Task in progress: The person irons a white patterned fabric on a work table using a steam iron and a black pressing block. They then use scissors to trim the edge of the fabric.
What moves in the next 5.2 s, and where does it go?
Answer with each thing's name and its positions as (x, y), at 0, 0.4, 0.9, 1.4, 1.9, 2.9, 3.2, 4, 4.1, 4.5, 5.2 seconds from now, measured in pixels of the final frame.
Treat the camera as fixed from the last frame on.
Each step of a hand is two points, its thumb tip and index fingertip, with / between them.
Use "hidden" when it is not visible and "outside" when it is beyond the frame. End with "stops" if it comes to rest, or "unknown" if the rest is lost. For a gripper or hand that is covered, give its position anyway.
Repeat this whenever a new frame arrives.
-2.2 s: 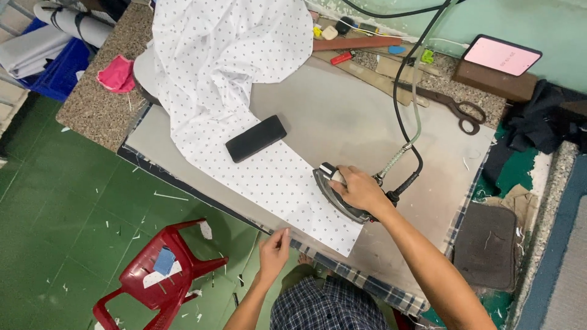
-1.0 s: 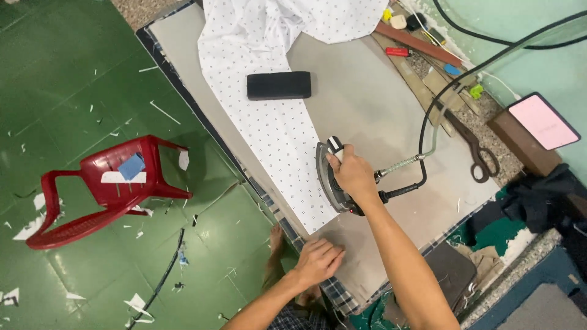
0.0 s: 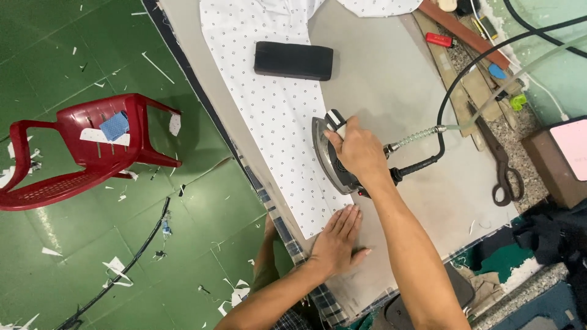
steam iron: (338, 155) (340, 171) (346, 197) (347, 201) (350, 206) (361, 232) (365, 241) (366, 242) (363, 240) (376, 230) (376, 232)
black pressing block: (293, 60) (293, 60) (293, 60) (293, 60) (293, 60) (293, 60) (293, 60) (293, 60) (293, 60) (304, 65) (320, 128)
left hand: (371, 250)/(361, 214) (370, 256)/(363, 223) (330, 237)/(320, 228) (328, 236)/(320, 227) (326, 233)/(322, 222) (325, 231)/(322, 220) (325, 231)/(321, 220) (317, 208)/(318, 198) (309, 159)/(308, 144) (303, 79)/(306, 47) (313, 145)/(338, 126)
right hand: (327, 130)/(349, 136) (333, 150)/(351, 154) (340, 175)/(358, 180) (341, 182)/(359, 187) (345, 187)/(361, 190) (357, 216)/(372, 217) (361, 223)/(375, 226) (353, 228)/(373, 226) (351, 225)/(373, 228) (359, 231)/(376, 229) (362, 230)/(374, 226)

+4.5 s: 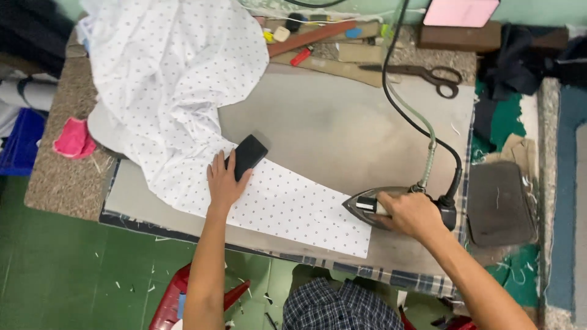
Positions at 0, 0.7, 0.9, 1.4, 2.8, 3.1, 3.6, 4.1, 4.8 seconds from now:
steam iron: (390, 208) (391, 208) (401, 208) (418, 174) (281, 175) (267, 167) (244, 152) (222, 159) (223, 164)
black pressing block: (243, 159) (293, 181) (313, 190) (372, 212) (355, 204) stops
left hand: (251, 170)/(233, 152) (299, 197)/(299, 171) (316, 204)/(326, 180) (370, 229)/(387, 206) (252, 172)/(238, 155) (248, 165)/(232, 147) (239, 187)/(220, 177) (227, 203)/(197, 204) (209, 241)/(188, 244)
right hand: (381, 220)/(388, 207) (382, 218)/(386, 207) (391, 208)/(401, 198) (435, 200)/(440, 163) (274, 169)/(276, 150) (259, 165)/(270, 150) (230, 148)/(247, 136) (213, 160)/(222, 147) (210, 166)/(221, 149)

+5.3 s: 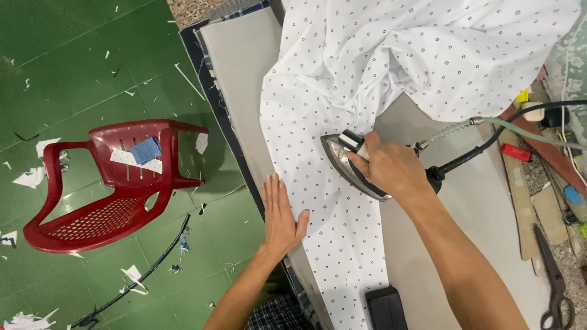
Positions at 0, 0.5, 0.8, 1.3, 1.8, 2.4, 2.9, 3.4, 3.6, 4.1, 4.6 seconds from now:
steam iron: (360, 165) (360, 165) (363, 164) (370, 161) (374, 161) (406, 187) (461, 249) (465, 251) (469, 255) (467, 256) (459, 254)
black pressing block: (386, 309) (386, 310) (389, 292) (360, 236) (360, 236) (358, 236) (369, 219) (378, 238) (384, 295) (348, 171) (371, 306)
left hand: (307, 211)/(285, 182) outside (393, 300)/(408, 300) (362, 261)/(382, 241) (363, 261)/(381, 240) (361, 261)/(381, 241) (357, 232)/(393, 238) (366, 257)/(397, 262) (374, 312)/(404, 313) (356, 198)/(371, 175) outside/(396, 309)
right hand: (352, 155)/(372, 148) (349, 155)/(373, 145) (352, 153)/(373, 148) (354, 157)/(367, 150) (357, 156)/(372, 154) (393, 179)/(415, 178) (464, 269)/(494, 254) (466, 298)/(476, 275) (474, 300)/(482, 278) (464, 295)/(478, 276) (475, 260)/(492, 243)

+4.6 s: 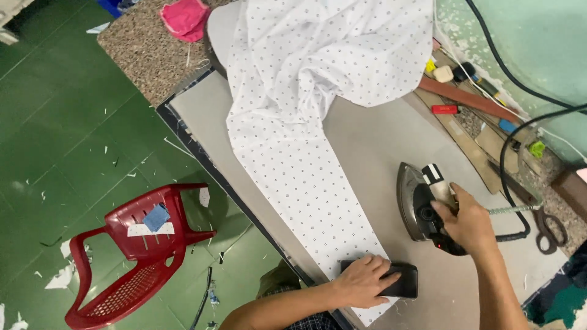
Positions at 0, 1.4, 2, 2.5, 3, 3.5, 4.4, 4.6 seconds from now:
steam iron: (427, 205) (254, 190) (245, 190) (256, 184) (296, 236) (330, 281) outside (355, 303)
black pressing block: (379, 279) (330, 233) (331, 232) (242, 244) (254, 180) (275, 204) (291, 215) (254, 180)
left hand: (388, 301)/(399, 273) (346, 251)/(353, 237) (354, 252)/(359, 232) (241, 264)/(244, 234) (259, 197)/(272, 180) (270, 223)/(294, 214) (294, 233)/(314, 222) (267, 196)/(275, 175)
right hand: (439, 204)/(450, 186) (239, 181)/(259, 177) (230, 178)/(250, 173) (239, 180)/(259, 172) (276, 229)/(295, 230) (310, 279)/(327, 279) outside (348, 301)/(370, 299)

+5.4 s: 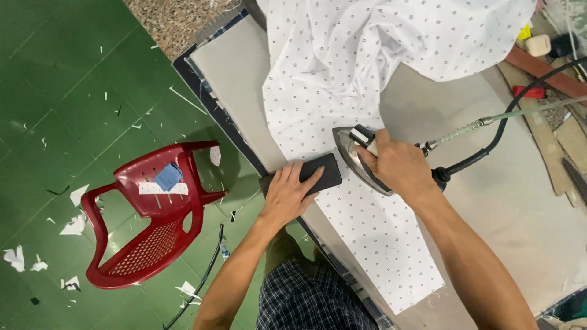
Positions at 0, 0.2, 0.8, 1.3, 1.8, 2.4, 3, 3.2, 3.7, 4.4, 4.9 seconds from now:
steam iron: (369, 159) (414, 173) (513, 252) (526, 261) (515, 262) (373, 210) (418, 245) (471, 274) (535, 319) (520, 308) (476, 288)
black pressing block: (302, 179) (338, 194) (383, 146) (387, 149) (383, 147) (315, 156) (325, 171) (358, 187) (448, 286) (429, 248) (337, 161)
left hand: (317, 192)/(322, 170) (351, 208)/(363, 189) (390, 162)/(398, 139) (395, 163)/(401, 142) (391, 161)/(396, 141) (320, 163)/(324, 147) (339, 185)/(340, 160) (367, 203)/(381, 182) (436, 302)/(466, 300) (417, 264)/(450, 257) (346, 179)/(350, 152)
right hand: (360, 151)/(382, 149) (408, 162)/(427, 163) (522, 236)/(532, 248) (536, 244)/(541, 255) (524, 247)/(531, 244) (346, 213)/(361, 204) (407, 236)/(423, 230) (465, 262)/(478, 258) outside/(567, 329) outside/(549, 327) (473, 278)/(489, 261)

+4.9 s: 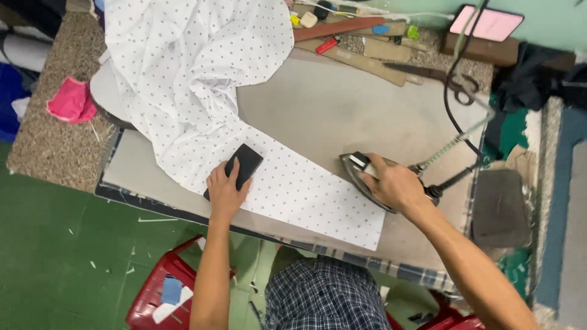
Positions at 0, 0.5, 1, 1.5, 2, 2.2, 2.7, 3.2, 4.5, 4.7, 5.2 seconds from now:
steam iron: (374, 182) (269, 192) (304, 223) (377, 254) (455, 258) (454, 254) (358, 179) (369, 185) (528, 218) (539, 216) (519, 206)
black pressing block: (234, 172) (219, 171) (234, 186) (294, 218) (369, 243) (358, 229) (269, 164) (285, 170) (413, 155) stops
left hand: (251, 179)/(239, 160) (226, 172)/(222, 159) (243, 203)/(251, 182) (302, 238)/(314, 216) (373, 263)/(392, 241) (366, 248)/(379, 226) (284, 173)/(281, 153) (296, 184)/(301, 154) (421, 183)/(424, 159) (419, 216)/(413, 189) (434, 233)/(420, 206)
right hand: (362, 176)/(370, 157) (243, 191)/(258, 186) (282, 227)/(298, 221) (364, 259)/(376, 250) (448, 252)/(464, 250) (449, 246)/(464, 242) (339, 184)/(351, 177) (351, 189)/(364, 182) (517, 234)/(543, 215) (533, 239)/(538, 219) (468, 95)/(460, 79)

